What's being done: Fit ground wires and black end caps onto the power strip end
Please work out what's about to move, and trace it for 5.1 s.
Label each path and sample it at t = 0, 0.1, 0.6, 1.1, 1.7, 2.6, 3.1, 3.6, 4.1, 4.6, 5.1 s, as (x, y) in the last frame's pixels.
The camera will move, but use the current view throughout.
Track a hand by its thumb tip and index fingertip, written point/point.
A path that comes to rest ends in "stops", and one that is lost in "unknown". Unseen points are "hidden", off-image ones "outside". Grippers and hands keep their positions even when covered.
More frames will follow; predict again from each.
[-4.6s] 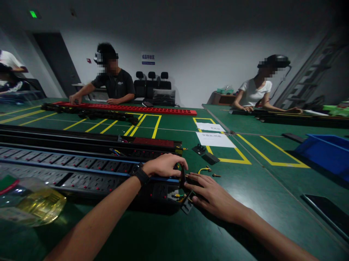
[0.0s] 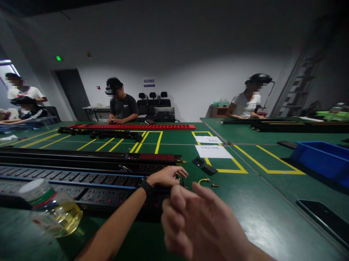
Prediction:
small metal screw: (215, 186) hidden hidden hidden hidden hidden hidden (195, 197) hidden hidden hidden
left hand: (178, 184)/(188, 178) (179, 184)/(187, 177) (171, 177)/(177, 173) (169, 177)/(170, 175) (169, 177)/(171, 175) (169, 178)/(171, 175) (186, 189)/(185, 186) (195, 202)/(191, 200) (174, 168)/(173, 171) (175, 163)/(176, 163) (179, 166)/(178, 167)

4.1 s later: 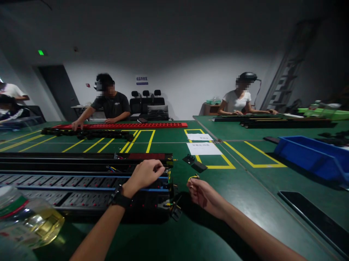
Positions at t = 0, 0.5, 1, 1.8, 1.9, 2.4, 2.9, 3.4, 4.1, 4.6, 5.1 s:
left hand: (163, 168)/(162, 171) (165, 162)/(166, 162) (169, 165)/(168, 166) (166, 166)/(167, 167) (166, 166)/(167, 168) (166, 167)/(167, 168) (166, 167)/(166, 169) (165, 168)/(166, 169) (166, 169)/(167, 170) (171, 169)/(173, 169) (170, 168)/(170, 169)

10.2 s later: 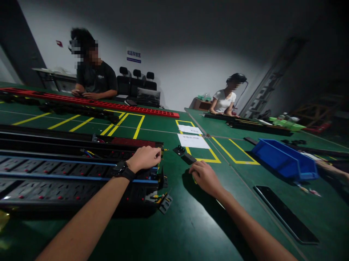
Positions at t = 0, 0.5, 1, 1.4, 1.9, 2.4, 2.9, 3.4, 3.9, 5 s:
flat black end cap: (189, 158) (186, 158) (189, 167) (184, 165) (183, 172) (185, 175) (184, 171) stops
right hand: (194, 171)/(188, 173) (188, 171)/(184, 161) (189, 169)/(190, 170) (191, 167)/(187, 162) (187, 167)/(188, 172) (189, 167)/(186, 165) (191, 167)/(185, 164) (186, 174)/(181, 172) stops

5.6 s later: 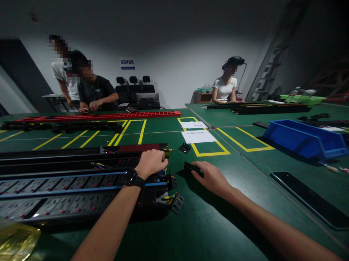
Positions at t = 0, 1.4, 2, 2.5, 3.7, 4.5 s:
flat black end cap: (191, 168) (192, 167) (191, 168) (191, 168) (189, 167) (174, 160)
right hand: (194, 172)/(190, 168) (194, 171)/(189, 167) (194, 171)/(189, 167) (195, 172)/(188, 167) (193, 171)/(186, 167) (178, 163)/(175, 165)

